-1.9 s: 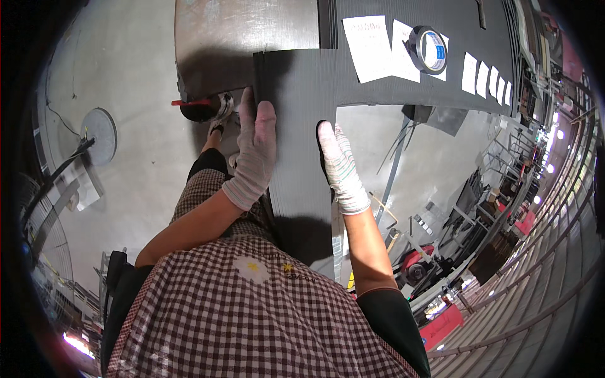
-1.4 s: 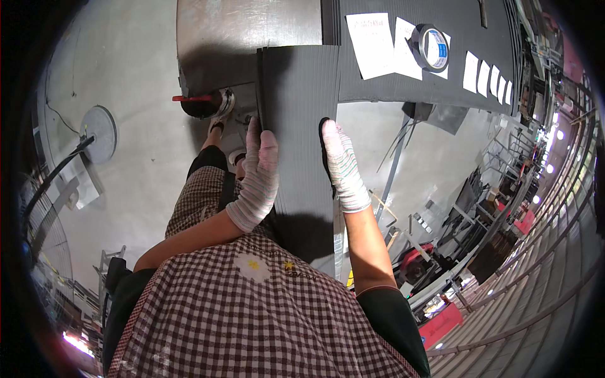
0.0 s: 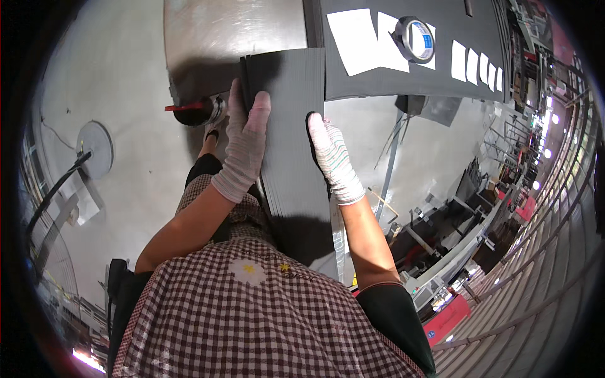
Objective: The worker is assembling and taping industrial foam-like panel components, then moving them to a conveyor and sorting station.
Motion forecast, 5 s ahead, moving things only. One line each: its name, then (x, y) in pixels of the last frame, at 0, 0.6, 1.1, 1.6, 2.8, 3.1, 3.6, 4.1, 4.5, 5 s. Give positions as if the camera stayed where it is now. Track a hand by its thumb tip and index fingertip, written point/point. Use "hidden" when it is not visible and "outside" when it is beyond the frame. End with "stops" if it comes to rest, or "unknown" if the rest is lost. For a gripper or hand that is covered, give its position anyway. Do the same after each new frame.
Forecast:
bundle of dark gray foam strips: (292, 163) (291, 165) (290, 179) stops
roll of black tape: (415, 40) (415, 38) (305, 131) (348, 115) (251, 121) (238, 123) (213, 137) (269, 144) (355, 135) (324, 118)
left hand: (266, 97)/(234, 79) (271, 88)/(249, 72) (282, 165)/(272, 117) (224, 121)/(228, 119) (249, 106)/(251, 99) (239, 118)/(240, 110) (210, 129)/(210, 119) (274, 129)/(273, 104) (282, 138)/(288, 110) (275, 134)/(294, 121)
right hand: (311, 117)/(299, 111) (409, 60)/(413, 45) (307, 181)/(307, 147) (329, 120)/(341, 114) (254, 129)/(268, 100) (257, 130)/(270, 99) (259, 126)/(270, 100) (260, 164)/(277, 132) (330, 135)/(336, 122) (317, 112)/(314, 115)

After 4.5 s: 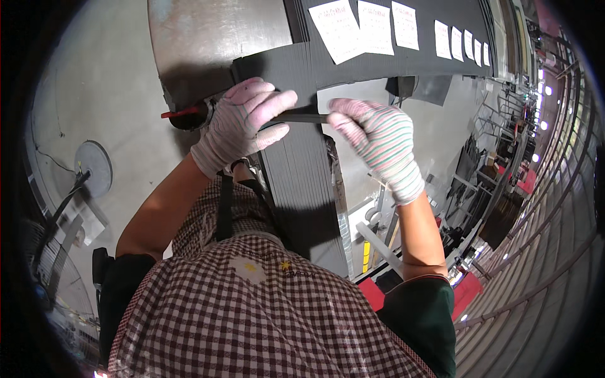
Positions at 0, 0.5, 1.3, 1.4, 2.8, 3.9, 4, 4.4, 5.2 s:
bundle of dark gray foam strips: (294, 170) (294, 170) (294, 170) (294, 170) (260, 120) (268, 131) stops
roll of black tape: (352, 118) (318, 108) (359, 167) (356, 166) (335, 161) (286, 171) (283, 183) (328, 131) (321, 120)
left hand: (282, 130)/(284, 101) (274, 126)/(292, 112) outside outside outside (262, 207)/(241, 178) (257, 211)/(250, 193) (210, 181)/(213, 181) (232, 144)/(233, 140)
right hand: (328, 121)/(332, 108) (312, 102)/(310, 106) (365, 166)/(363, 156) (363, 167)/(361, 156) (329, 161)/(332, 147) (296, 210)/(259, 192) (270, 224)/(240, 208) (304, 133)/(316, 123) (242, 175)/(275, 121)

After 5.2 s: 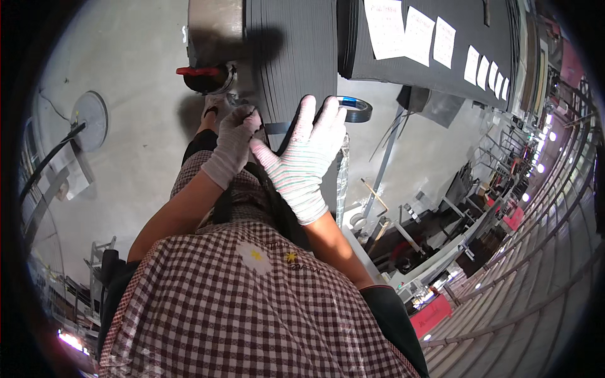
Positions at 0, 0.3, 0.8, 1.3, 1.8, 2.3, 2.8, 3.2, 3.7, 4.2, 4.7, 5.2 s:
bundle of dark gray foam strips: (295, 104) (295, 104) (295, 104) (295, 104) (295, 104) (295, 104) (295, 104) (295, 104) (258, 113) (258, 112) (291, 113) (291, 113)
roll of black tape: (351, 109) (351, 109) (331, 122) (312, 135) (376, 128) (344, 116) (372, 108) (312, 95) (350, 181) (322, 224) (296, 162) (304, 169)
left hand: (255, 113)/(256, 109) (267, 114)/(271, 101) (265, 103)/(262, 89) (302, 133)/(310, 106) (307, 135)/(328, 111) (301, 139)/(316, 124) (276, 135)/(297, 117) (267, 131)/(293, 115) (245, 78)/(257, 72) (205, 74)/(239, 61) (270, 202)/(264, 174) (211, 156)/(212, 155)
right hand: (263, 143)/(314, 97) (270, 138)/(319, 97) (271, 137)/(320, 95) (296, 160)/(332, 121) (365, 125)/(364, 118) (344, 112)/(339, 109) (366, 120)/(366, 113) (299, 102)/(306, 99) (318, 216)/(336, 176) (300, 256)/(324, 221) (289, 211)/(265, 171) (290, 183)/(293, 144)

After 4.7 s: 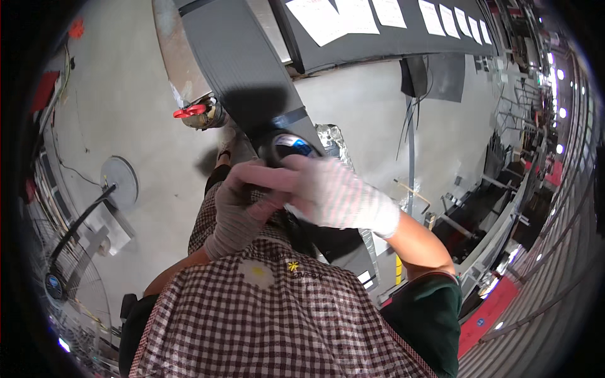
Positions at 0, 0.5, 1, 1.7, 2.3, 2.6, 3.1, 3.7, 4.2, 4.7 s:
bundle of dark gray foam strips: (274, 118) (274, 118) (274, 118) (274, 118) (274, 118) (274, 118) (277, 120) (235, 110) outside outside
roll of black tape: (293, 154) (289, 151) (316, 96) (261, 154) (338, 108) (337, 116) (335, 127) (351, 238) outside (331, 173)
left hand: (273, 189)/(263, 167) (222, 168)/(223, 168) (260, 126)/(269, 121) (243, 147)/(243, 131) (284, 137)/(288, 108) (286, 134)/(291, 118) (252, 112)/(236, 107) (218, 69)/(240, 64) (188, 65)/(208, 66) (169, 33)/(180, 14)
right hand: (293, 194)/(261, 162) (279, 162)/(276, 132) (314, 104)/(326, 83) (257, 145)/(287, 93) (324, 109)/(323, 105) (300, 107)/(299, 103) (319, 137)/(329, 124) (333, 251)/(334, 234) outside (322, 178)/(333, 167)

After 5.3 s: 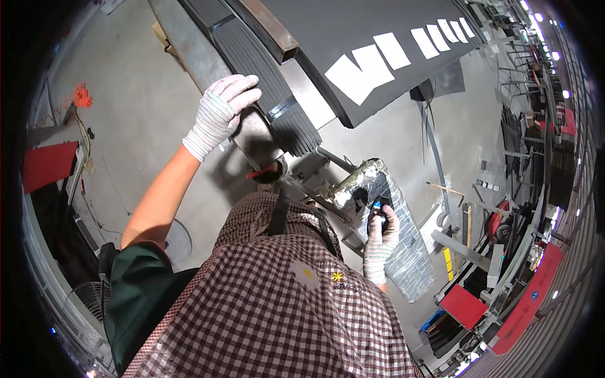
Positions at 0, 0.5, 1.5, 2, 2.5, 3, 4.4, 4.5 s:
bundle of dark gray foam strips: (238, 43) (238, 41) (223, 29) (187, 16) (178, 25) stops
roll of black tape: (379, 211) (377, 208) (391, 200) (404, 202) (411, 203) (402, 124) (348, 130) (348, 129)
white paper label with red print: (348, 79) (348, 79) (348, 79) (348, 79) (348, 79) (348, 79) (301, 81) (302, 81)
white paper label with red print: (372, 66) (372, 66) (372, 66) (372, 66) (338, 36) (369, 43) stops
left hand: (240, 104)/(255, 92) (246, 99)/(261, 89) (253, 110)/(283, 99) (234, 80)/(269, 44) (339, 62)/(338, 41) (314, 48)/(299, 44) (309, 76)/(294, 74) (311, 76)/(296, 73)
right hand: (376, 217)/(382, 207) (373, 214)/(381, 204) (386, 209)/(393, 198) (388, 212)/(386, 212) (408, 198)/(405, 201) (393, 131)/(400, 121) (355, 101)/(349, 101) (355, 100)/(349, 101)

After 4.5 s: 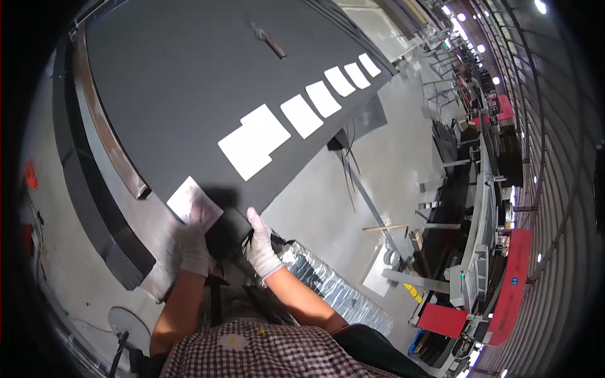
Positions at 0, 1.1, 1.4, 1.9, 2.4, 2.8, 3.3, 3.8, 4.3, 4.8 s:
roll of black tape: (250, 242) (283, 245) (292, 245) (305, 273) (289, 240) (289, 241) (216, 287) (277, 269) (280, 231) (318, 262)
bundle of dark gray foam strips: (127, 130) (141, 134) (166, 185) (220, 241) stops
white paper label with red print: (195, 204) (207, 218) (243, 264) (259, 268) stops
left hand: (200, 201)/(188, 195) (207, 216)/(192, 208) (238, 260)/(226, 248) (287, 288)/(258, 278) (235, 274)/(238, 271) (256, 260)/(261, 242) (219, 284)/(216, 274) (276, 274)/(269, 259) (234, 269)/(216, 261) (263, 291)/(249, 283)
right hand: (251, 210)/(247, 207) (248, 228)/(250, 229) (281, 274)/(284, 260) (317, 296)/(294, 287) (285, 251)/(285, 237) (259, 287)/(266, 252) (257, 286)/(265, 248) (285, 282)/(278, 273) (276, 230)/(267, 225) (325, 277)/(310, 267)

